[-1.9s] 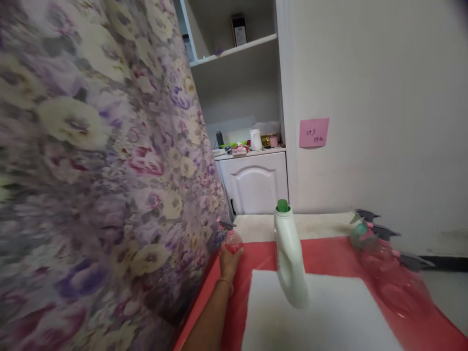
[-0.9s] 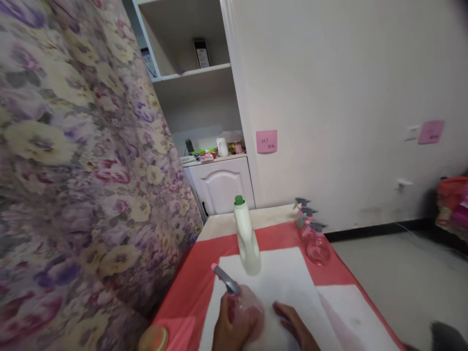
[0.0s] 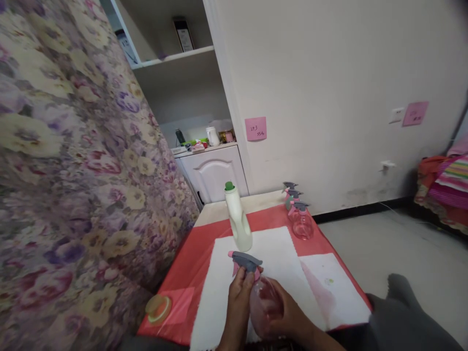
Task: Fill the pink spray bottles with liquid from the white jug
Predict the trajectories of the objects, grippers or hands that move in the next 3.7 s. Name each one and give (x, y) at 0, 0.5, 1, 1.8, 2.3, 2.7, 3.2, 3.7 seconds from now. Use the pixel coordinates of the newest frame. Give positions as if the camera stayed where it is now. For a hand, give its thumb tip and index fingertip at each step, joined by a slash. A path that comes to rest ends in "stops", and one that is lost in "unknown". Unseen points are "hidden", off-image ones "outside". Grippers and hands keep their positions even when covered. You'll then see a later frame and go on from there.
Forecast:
pink translucent spray bottle body: (265, 306) (264, 308) (266, 309) (266, 297) (265, 296) (266, 296) (267, 299) (264, 302)
grey and pink spray head with tube: (246, 262) (239, 263) (240, 264) (228, 261) (209, 255) (200, 252) (207, 254) (206, 264)
left hand: (253, 271)/(258, 267) (246, 270)/(250, 265) (247, 272)/(252, 267) (236, 265)/(238, 258) (218, 261)/(220, 250) (210, 258)/(213, 245) (210, 264)/(212, 259) (207, 267)/(205, 272)
right hand: (265, 337)/(259, 281) (270, 331)/(259, 284) (268, 322)/(260, 283) (266, 318)/(270, 281) (268, 316)/(271, 280) (269, 312)/(273, 278) (266, 313)/(271, 281) (264, 317)/(266, 283)

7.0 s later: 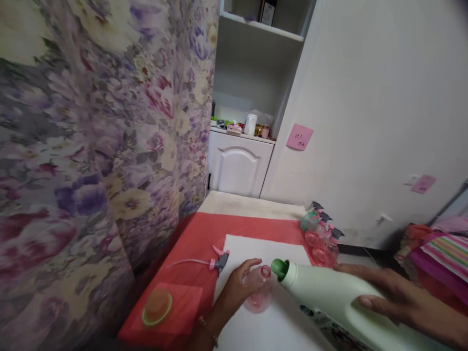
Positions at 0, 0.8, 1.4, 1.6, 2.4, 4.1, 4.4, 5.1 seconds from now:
white jug with green spout: (347, 308) (351, 297) (349, 293) (349, 292) (349, 290) hidden (352, 286) (352, 286)
right hand: (360, 299)/(340, 270) (351, 289)/(326, 262) (345, 280)/(319, 260) (346, 283)/(318, 260) (343, 276)/(319, 257) unknown

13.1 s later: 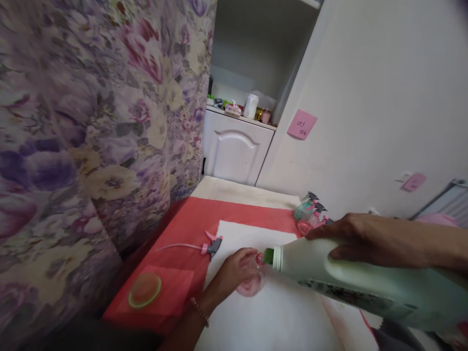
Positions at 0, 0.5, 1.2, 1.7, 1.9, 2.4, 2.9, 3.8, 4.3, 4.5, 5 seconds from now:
white jug with green spout: (349, 273) (349, 273) (349, 273) (349, 272) (350, 273) (350, 273) (350, 273) (349, 273) (357, 290) (358, 304) (301, 224)
left hand: (262, 271)/(260, 253) (261, 273)/(260, 254) (261, 272)/(260, 254) (260, 273)/(260, 254) (261, 274)/(260, 254) (260, 274)/(260, 254) (260, 274)/(260, 254) (260, 274)/(260, 254) (260, 272)/(260, 253) (258, 264)/(259, 254) (245, 252)/(251, 253)
right hand: (335, 256)/(308, 246) (333, 256)/(311, 251) (334, 256)/(311, 250) (336, 257)/(311, 252) (334, 257)/(311, 253) (334, 255)/(311, 253) (335, 256)/(310, 253) (335, 255)/(310, 250) (340, 263)/(313, 243) (349, 273)/(323, 249) (324, 226)/(321, 203)

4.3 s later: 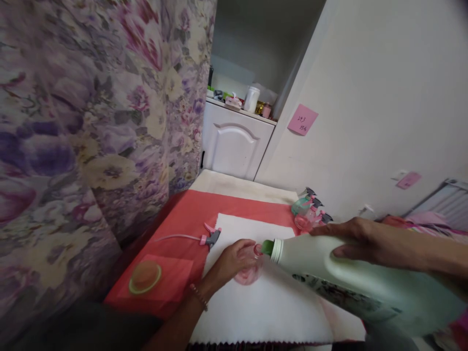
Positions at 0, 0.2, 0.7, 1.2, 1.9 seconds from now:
white jug with green spout: (350, 277) (349, 290) (298, 217) (261, 205) (262, 203)
left hand: (257, 262)/(257, 245) (256, 255)/(257, 245) (243, 243)/(249, 244) (240, 249)/(246, 250) (242, 262)/(250, 252)
right hand: (334, 252)/(309, 235) (342, 263)/(319, 241) (320, 219)/(318, 197) (264, 214)/(278, 201) (253, 295)/(261, 251)

